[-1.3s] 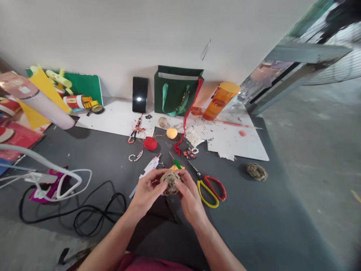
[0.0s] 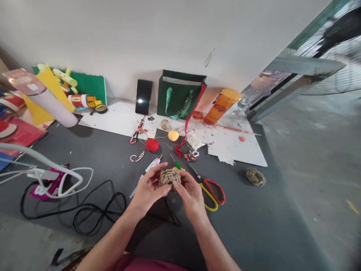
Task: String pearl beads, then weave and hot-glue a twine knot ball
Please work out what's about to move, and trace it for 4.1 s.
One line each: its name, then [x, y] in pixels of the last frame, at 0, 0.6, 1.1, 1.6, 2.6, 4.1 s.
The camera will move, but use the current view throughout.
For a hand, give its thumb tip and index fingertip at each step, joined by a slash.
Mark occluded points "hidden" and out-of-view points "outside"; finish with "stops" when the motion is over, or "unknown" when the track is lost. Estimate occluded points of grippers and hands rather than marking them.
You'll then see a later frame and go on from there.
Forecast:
left hand: [171, 185]/[166, 165] [167, 179]/[166, 170] [169, 182]/[168, 171] [167, 182]/[166, 172] [166, 179]/[165, 164] [171, 185]/[169, 169]

